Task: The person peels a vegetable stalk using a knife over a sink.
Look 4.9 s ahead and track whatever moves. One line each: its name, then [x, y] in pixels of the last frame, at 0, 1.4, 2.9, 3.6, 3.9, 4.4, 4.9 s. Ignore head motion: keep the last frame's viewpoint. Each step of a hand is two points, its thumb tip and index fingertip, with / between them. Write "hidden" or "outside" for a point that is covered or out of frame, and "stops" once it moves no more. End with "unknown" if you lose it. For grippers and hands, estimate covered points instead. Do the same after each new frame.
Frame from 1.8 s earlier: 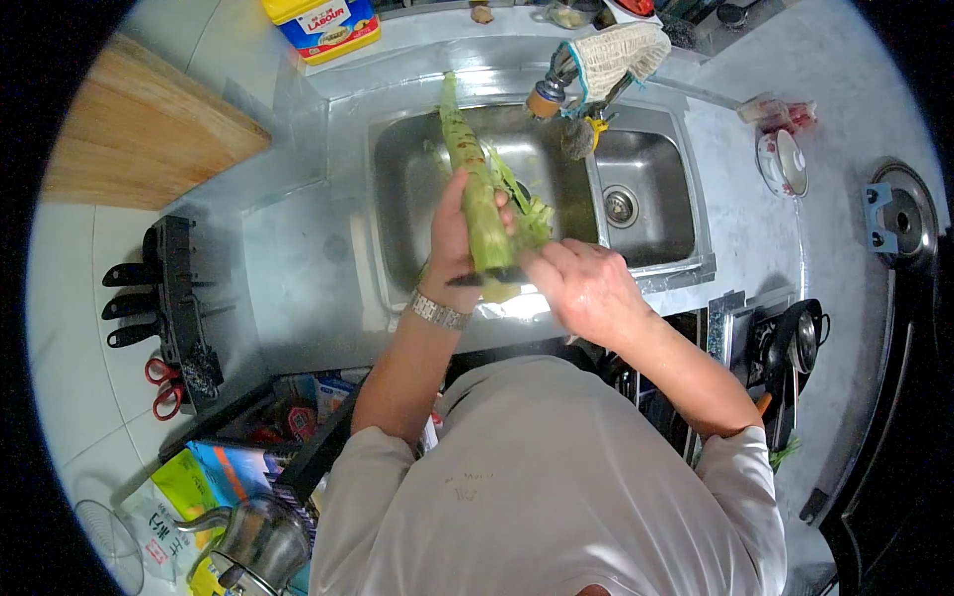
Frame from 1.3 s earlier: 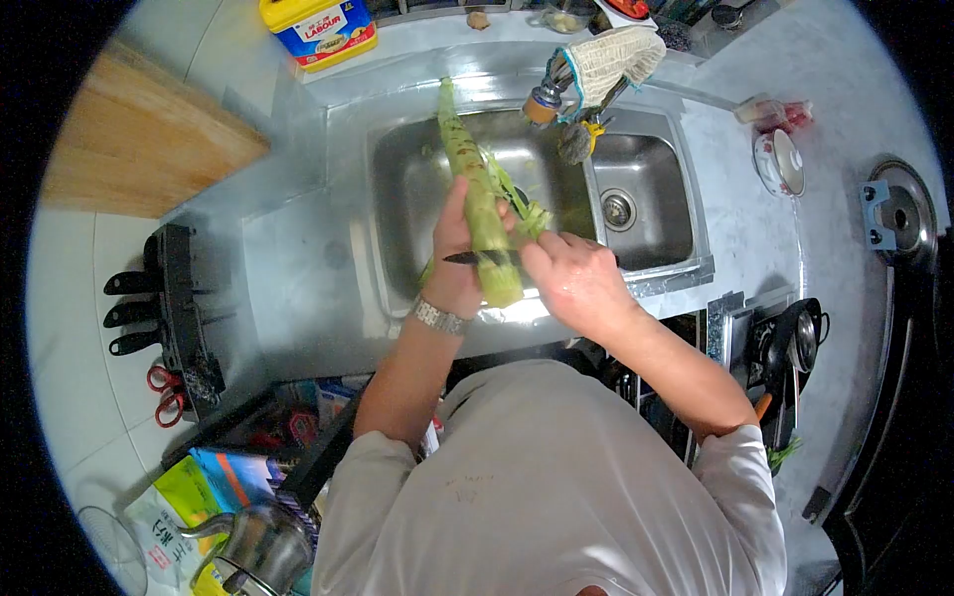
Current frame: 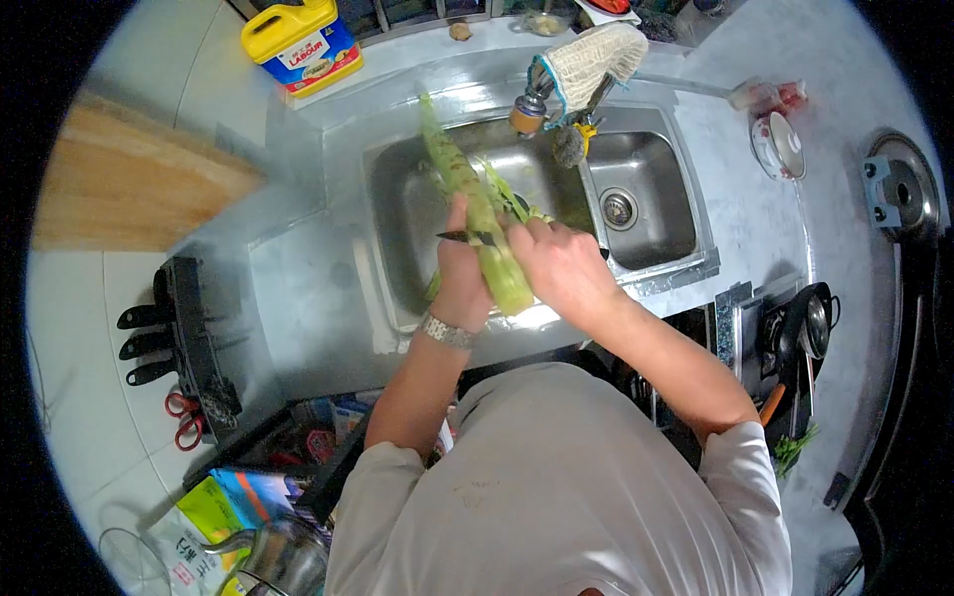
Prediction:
small black knife: [502, 240] [530, 286] [514, 314] [512, 317] [515, 306] [512, 294] [510, 286]
right hand: [528, 248]/[521, 230] [552, 304]/[551, 288] [555, 322]/[538, 297] [554, 326]/[541, 302] [550, 313]/[549, 298] [551, 304]/[536, 277] [552, 298]/[538, 279]

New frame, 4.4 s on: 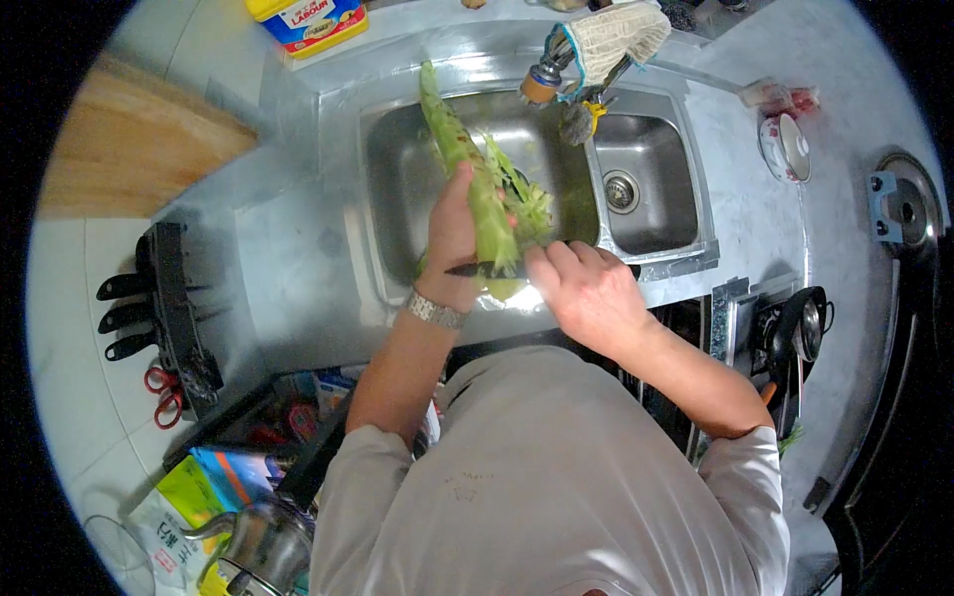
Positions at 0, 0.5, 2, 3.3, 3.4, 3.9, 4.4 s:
green celtuce stalk: [474, 180] [474, 182] [477, 182] [472, 186] [474, 187] [475, 182] [496, 196]
small black knife: [516, 270] [514, 261] [505, 238] [499, 230] [499, 227] [511, 200] [519, 156]
left hand: [463, 163]/[488, 171] [455, 167]/[487, 171] [450, 170]/[483, 172] [498, 246]/[502, 229] [507, 245]/[511, 228] [510, 243]/[506, 213] [533, 256]/[524, 225]
right hand: [556, 283]/[543, 253] [557, 276]/[544, 256] [541, 252]/[536, 234] [521, 250]/[529, 234] [522, 244]/[528, 230] [540, 220]/[540, 210] [539, 176]/[540, 168]

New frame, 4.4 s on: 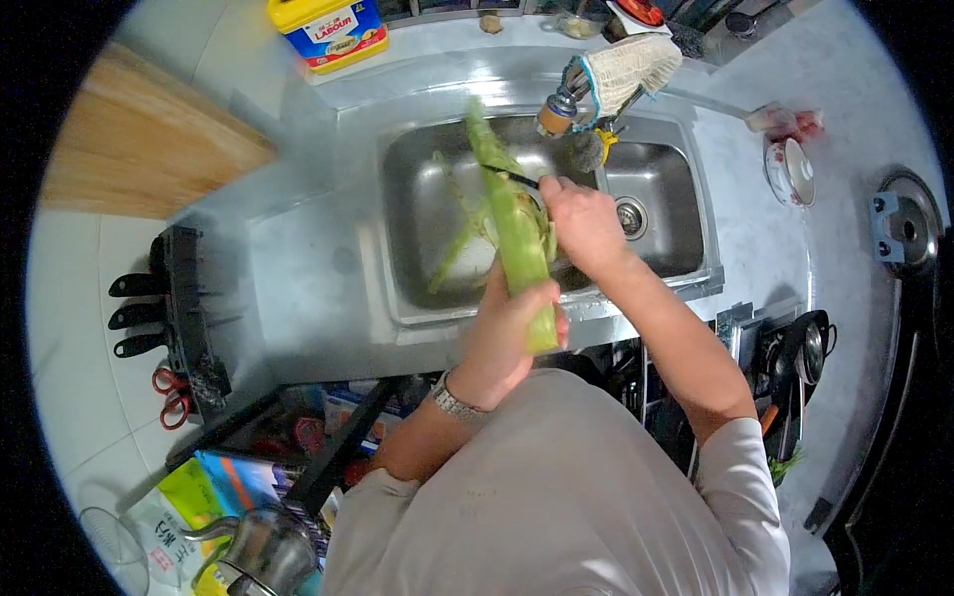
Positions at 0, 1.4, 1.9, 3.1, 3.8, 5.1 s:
green celtuce stalk: [513, 223] [492, 214] [493, 211] [523, 215] [508, 205] [503, 202]
small black knife: [534, 183] [521, 272] [523, 251] [544, 187] [538, 275] [523, 224]
left hand: [547, 282]/[538, 251] [543, 289]/[517, 237] [542, 284]/[522, 251] [563, 290]/[530, 231] [552, 276]/[536, 243] [544, 270]/[531, 237]
right hand: [552, 203]/[553, 195] [548, 287]/[550, 274] [550, 267]/[551, 256] [552, 200]/[555, 192] [569, 290]/[568, 275] [551, 244]/[549, 223]

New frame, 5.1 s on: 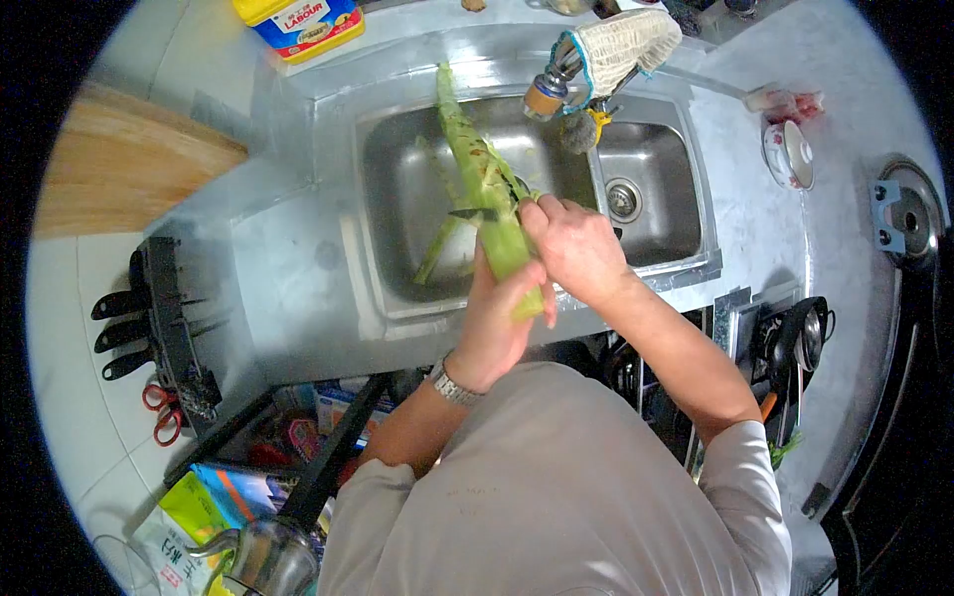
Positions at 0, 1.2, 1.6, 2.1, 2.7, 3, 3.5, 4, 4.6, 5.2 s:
green celtuce stalk: [487, 194] [487, 198] [483, 197] [480, 195] [470, 196] [467, 193] [457, 192] [453, 198] [451, 196] [459, 210]
small black knife: [511, 215] [509, 221] [507, 216] [504, 210] [498, 199] [493, 191] [475, 184] [472, 192] [465, 175] [543, 193]
left hand: [535, 268]/[520, 230] [524, 235]/[521, 230] [518, 233]/[516, 226] [515, 230]/[512, 221] [504, 231]/[503, 228] [499, 232]/[500, 227] [492, 235]/[486, 223] [453, 227]/[479, 228] [468, 218]/[472, 220] [457, 230]/[482, 242]
right hand: [541, 236]/[538, 214] [529, 243]/[538, 227] [527, 237]/[533, 220] [522, 240]/[530, 221] [525, 219]/[528, 208] [519, 222]/[519, 199] [504, 207]/[503, 190] [504, 232]/[483, 180] [491, 212]/[457, 164] [538, 216]/[544, 209]

